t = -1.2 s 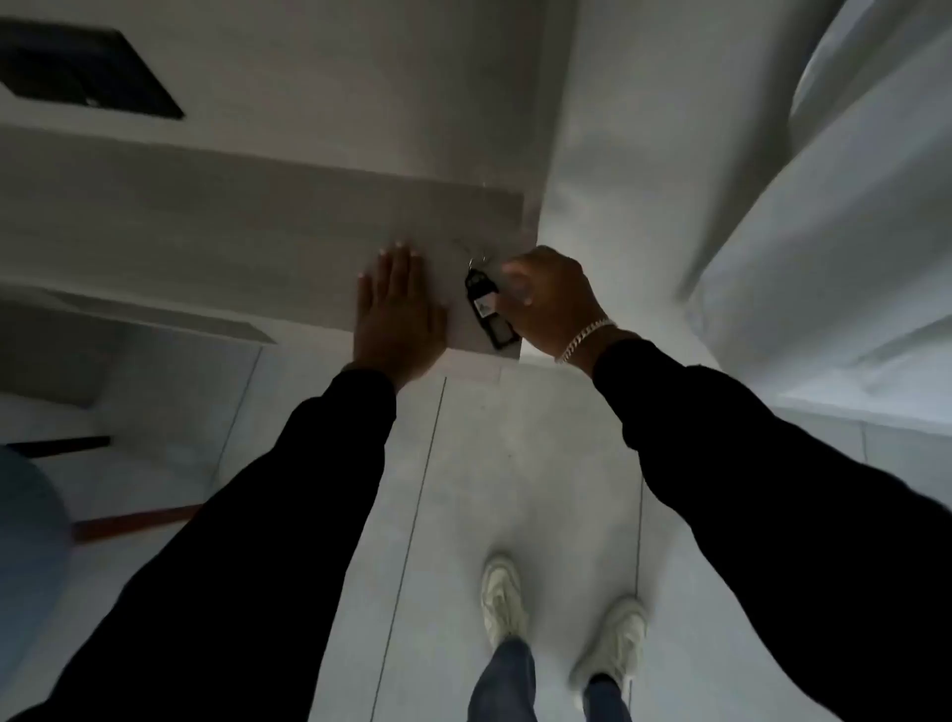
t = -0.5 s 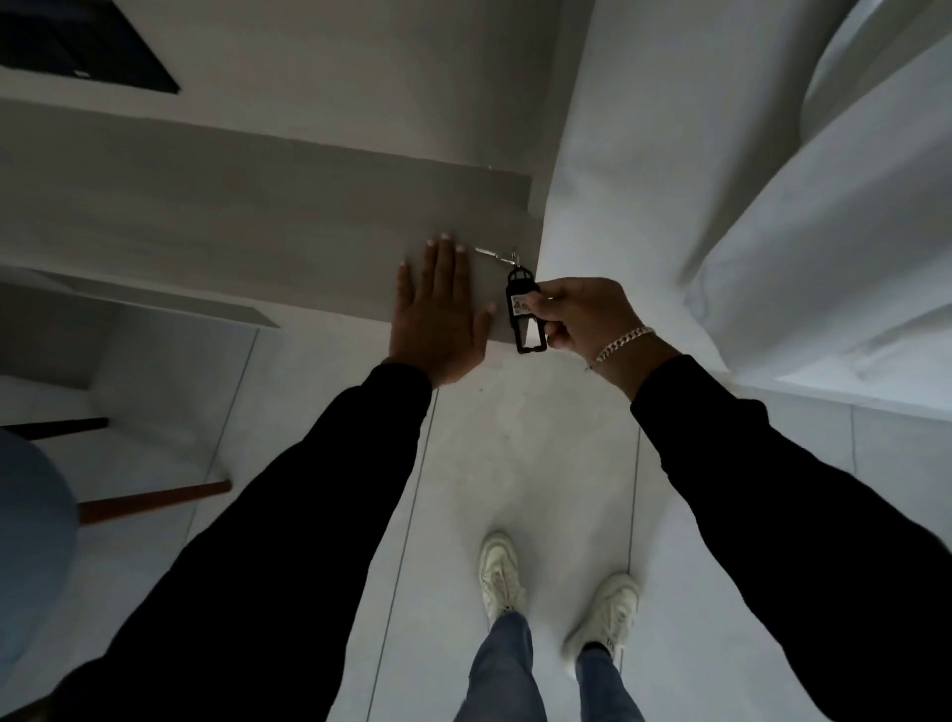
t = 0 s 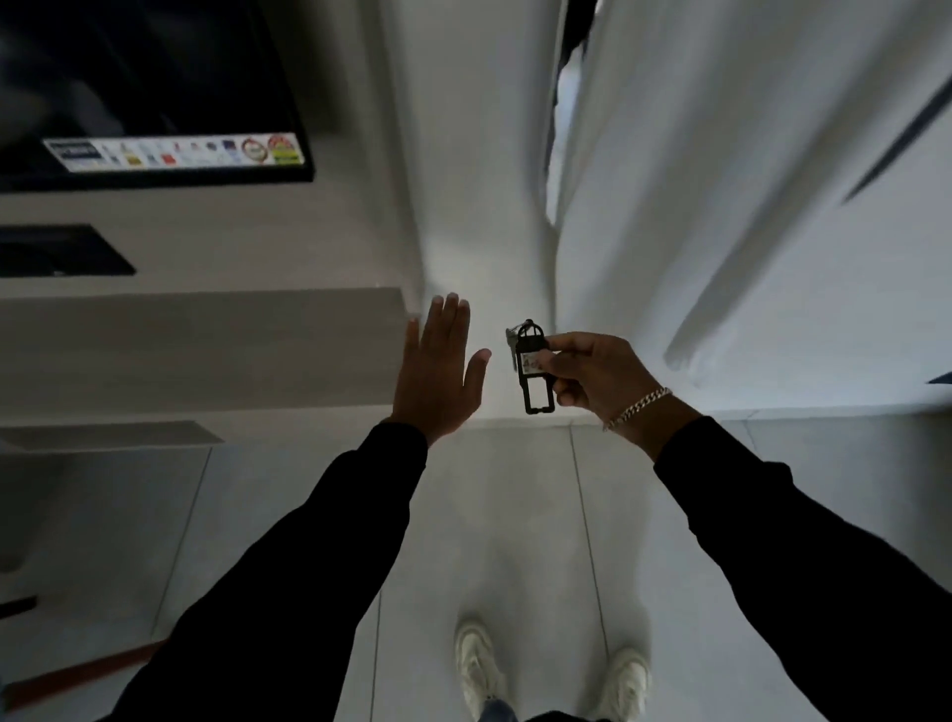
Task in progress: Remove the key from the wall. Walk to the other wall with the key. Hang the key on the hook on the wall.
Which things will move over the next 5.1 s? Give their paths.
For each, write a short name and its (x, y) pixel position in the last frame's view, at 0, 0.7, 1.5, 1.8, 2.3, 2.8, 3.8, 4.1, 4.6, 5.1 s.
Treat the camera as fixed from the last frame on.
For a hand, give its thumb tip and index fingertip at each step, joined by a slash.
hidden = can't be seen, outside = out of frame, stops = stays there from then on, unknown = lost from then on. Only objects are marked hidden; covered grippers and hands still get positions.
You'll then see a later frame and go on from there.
key with black tag fob: (531, 362) outside outside outside outside outside outside outside outside outside
left hand: (480, 354)/(459, 309) outside outside outside outside outside outside outside outside outside
right hand: (537, 361)/(535, 353) outside outside outside outside outside outside outside outside outside

